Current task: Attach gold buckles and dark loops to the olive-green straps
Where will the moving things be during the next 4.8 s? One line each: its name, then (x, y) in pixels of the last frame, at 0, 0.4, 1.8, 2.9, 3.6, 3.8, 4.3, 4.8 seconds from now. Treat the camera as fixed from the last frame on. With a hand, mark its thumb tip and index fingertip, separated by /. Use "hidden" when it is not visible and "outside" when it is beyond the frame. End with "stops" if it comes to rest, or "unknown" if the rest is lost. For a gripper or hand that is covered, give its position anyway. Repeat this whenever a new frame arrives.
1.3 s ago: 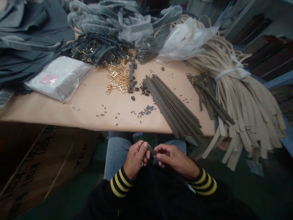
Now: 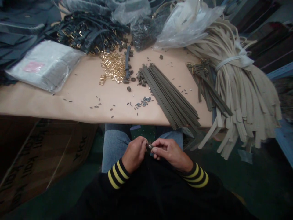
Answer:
olive-green strap: (150, 147) (149, 142) (150, 134) (154, 148) (147, 134) (149, 127) (147, 130) (156, 128)
gold buckle: (103, 80) (103, 80) (103, 80) (103, 80) (103, 80) (103, 80) (100, 79) (148, 132)
left hand: (143, 142)/(146, 146) (144, 141)/(148, 138) (134, 109)/(136, 106) (157, 143)/(157, 144) (144, 123)/(142, 130) (110, 88)/(112, 89) (104, 84)/(104, 85) (152, 130)/(150, 133)
right hand: (150, 150)/(152, 149) (153, 148)/(154, 148) (151, 135)/(154, 140) (155, 145)/(157, 150) (148, 136)/(150, 145) (150, 129)/(153, 139) (150, 131)/(152, 140) (156, 133)/(154, 137)

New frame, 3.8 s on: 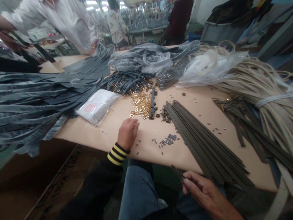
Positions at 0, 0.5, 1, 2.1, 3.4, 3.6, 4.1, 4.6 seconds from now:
olive-green strap: (179, 174) (177, 177) (188, 178) (192, 193) (193, 184) (194, 185) (192, 188) (193, 201)
gold buckle: (132, 115) (133, 116) (180, 183) (187, 196) (185, 190) (183, 188) (185, 197) (183, 194)
left hand: (141, 126)/(142, 126) (136, 120)/(135, 122) (185, 183)/(182, 185) (188, 197)/(187, 200) (184, 196)/(185, 200) (189, 205)/(191, 206) (187, 195)/(183, 198) (183, 190)/(180, 196)
right hand: (183, 179)/(186, 194) (181, 182)/(185, 195) (190, 187)/(188, 191) (187, 200)/(189, 206) (189, 193)/(191, 205) (188, 192)/(193, 207) (188, 198)/(196, 212) (197, 204)/(196, 208)

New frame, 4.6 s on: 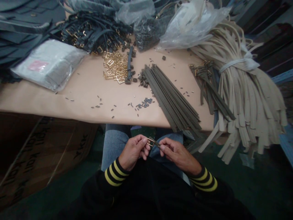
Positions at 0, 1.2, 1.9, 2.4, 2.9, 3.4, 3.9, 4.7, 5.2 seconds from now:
olive-green strap: (157, 145) (157, 149) (151, 144) (151, 145) (150, 145) (148, 144) (151, 146) (151, 148) (154, 154)
gold buckle: (151, 142) (153, 150) (154, 144) (155, 144) (152, 146) (152, 146) (155, 144) (154, 147) (155, 150)
left hand: (150, 138)/(148, 144) (153, 141)/(156, 147) (153, 140)/(148, 139) (152, 140)/(149, 147) (149, 139)/(147, 145) (152, 147)/(150, 146) (152, 147)/(153, 148) (151, 146)/(151, 146) (153, 153)/(154, 154)
right hand: (160, 146)/(160, 149) (159, 151)/(161, 156) (152, 145)/(153, 148) (152, 147)/(154, 147) (151, 144)/(153, 147) (152, 145)/(154, 148) (153, 146)/(155, 148) (151, 146)/(154, 148) (153, 151)/(155, 152)

